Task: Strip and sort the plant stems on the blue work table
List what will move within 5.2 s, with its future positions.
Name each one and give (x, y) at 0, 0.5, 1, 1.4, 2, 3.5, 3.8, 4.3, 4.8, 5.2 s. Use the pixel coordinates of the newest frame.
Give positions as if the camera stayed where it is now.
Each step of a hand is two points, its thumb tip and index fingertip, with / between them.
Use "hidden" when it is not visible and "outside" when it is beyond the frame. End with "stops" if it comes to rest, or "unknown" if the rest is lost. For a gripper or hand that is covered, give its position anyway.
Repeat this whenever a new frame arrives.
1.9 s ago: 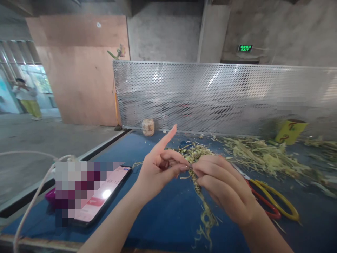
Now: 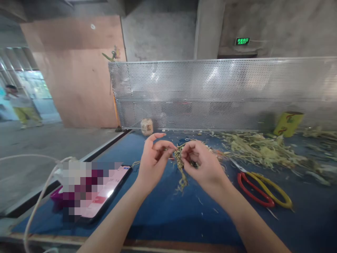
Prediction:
thin yellow-green plant stem: (180, 165) (183, 158) (183, 157) (183, 156) (181, 155) (177, 159) (178, 160) (180, 161) (187, 178) (188, 181)
left hand: (173, 149)/(165, 138) (174, 150)/(178, 151) (178, 156)/(175, 132) (182, 159)/(172, 132) (184, 162)/(177, 151) (173, 149)/(164, 142) (177, 152)/(162, 147) (177, 153)/(164, 144) (185, 166)/(174, 135) (185, 166)/(172, 131)
right hand: (185, 160)/(184, 154) (190, 157)/(184, 154) (190, 156)/(184, 153) (189, 158)/(182, 155) (186, 158)/(180, 156) (183, 160)/(186, 164) (184, 157)/(187, 161) (183, 156)/(186, 149) (186, 166)/(185, 152) (186, 166)/(185, 153)

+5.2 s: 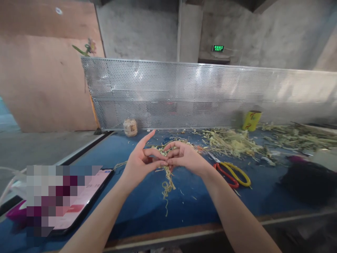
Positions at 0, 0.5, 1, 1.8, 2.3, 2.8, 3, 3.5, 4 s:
thin yellow-green plant stem: (168, 176) (168, 172) (160, 162) (164, 176) (167, 186) (169, 185) (166, 178) (165, 169) (159, 167)
left hand: (166, 162)/(153, 131) (164, 159)/(147, 130) (164, 154)/(152, 133) (165, 160)/(148, 129) (169, 169)/(147, 127) (171, 167)/(153, 131) (170, 161)/(152, 131) (176, 159)/(152, 143) (172, 158)/(153, 143)
right hand: (166, 163)/(166, 151) (167, 156)/(169, 149) (166, 152)/(169, 146) (168, 160)/(171, 155) (169, 168)/(165, 160) (173, 170)/(167, 158) (175, 163)/(168, 156) (170, 161)/(167, 155) (172, 160)/(168, 154)

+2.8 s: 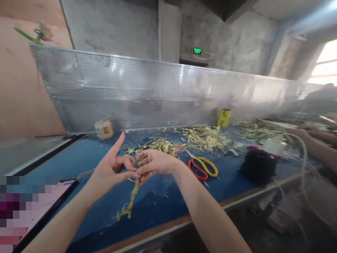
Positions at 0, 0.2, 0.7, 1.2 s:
thin yellow-green plant stem: (135, 190) (133, 183) (134, 173) (128, 172)
left hand: (139, 170)/(122, 134) (138, 164)/(120, 134) (145, 161)/(124, 146) (142, 161)/(126, 146)
right hand: (138, 173)/(136, 161) (141, 166)/(138, 159) (138, 165)/(135, 158) (140, 163)/(137, 157)

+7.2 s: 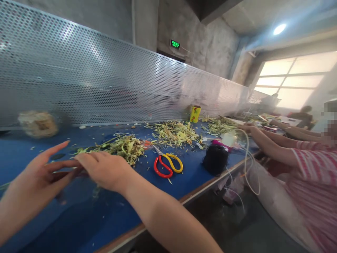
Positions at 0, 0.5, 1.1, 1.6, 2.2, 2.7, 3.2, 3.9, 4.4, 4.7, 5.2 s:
thin yellow-green plant stem: (96, 190) (101, 191) (96, 183) (90, 165) (92, 176) (93, 172) (93, 167) (90, 172) (99, 189) (98, 189) (90, 191)
right hand: (84, 169)/(77, 160) (84, 169)/(77, 161) (88, 169)/(80, 160) (97, 166)/(87, 156) (97, 170)/(87, 160) (97, 169)/(90, 160) (99, 163)/(93, 155) (89, 171)/(99, 173) (88, 174)/(90, 176) (87, 176)/(92, 178) (87, 181)/(92, 182)

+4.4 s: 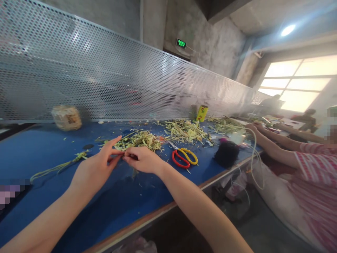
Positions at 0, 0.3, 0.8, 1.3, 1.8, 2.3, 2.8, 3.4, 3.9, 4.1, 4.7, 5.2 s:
thin yellow-green plant stem: (134, 171) (134, 171) (127, 173) (129, 160) (126, 160) (127, 165) (127, 167) (134, 161) (128, 169) (128, 172) (129, 173) (124, 166)
left hand: (119, 156)/(119, 138) (121, 155)/(115, 133) (121, 157)/(119, 142) (121, 154)/(111, 134) (119, 151)/(101, 130) (118, 151)/(101, 134) (121, 153)/(104, 133) (121, 153)/(108, 130) (120, 160)/(120, 135) (120, 162)/(126, 141) (123, 160)/(117, 132) (121, 158)/(111, 129)
right hand: (125, 159)/(126, 161) (124, 161)/(128, 163) (124, 165)/(128, 165) (126, 149)/(126, 152) (127, 150)/(121, 148) (127, 157)/(117, 158) (124, 159)/(122, 160) (124, 156)/(130, 154) (124, 161)/(127, 161) (125, 164)/(126, 164) (124, 167)/(124, 165) (126, 161)/(127, 159)

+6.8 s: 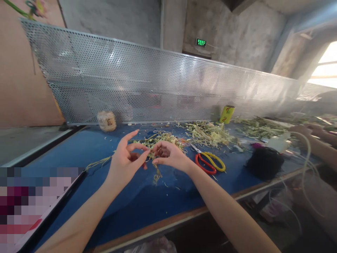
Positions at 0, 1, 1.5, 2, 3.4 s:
thin yellow-green plant stem: (155, 164) (155, 166) (159, 162) (160, 160) (162, 164)
left hand: (150, 152)/(139, 132) (153, 155)/(143, 133) (153, 152)/(147, 137) stops
right hand: (153, 162)/(155, 152) (155, 155)/(159, 165) (155, 152)/(160, 161) (157, 152)/(150, 152) (155, 156)/(153, 143)

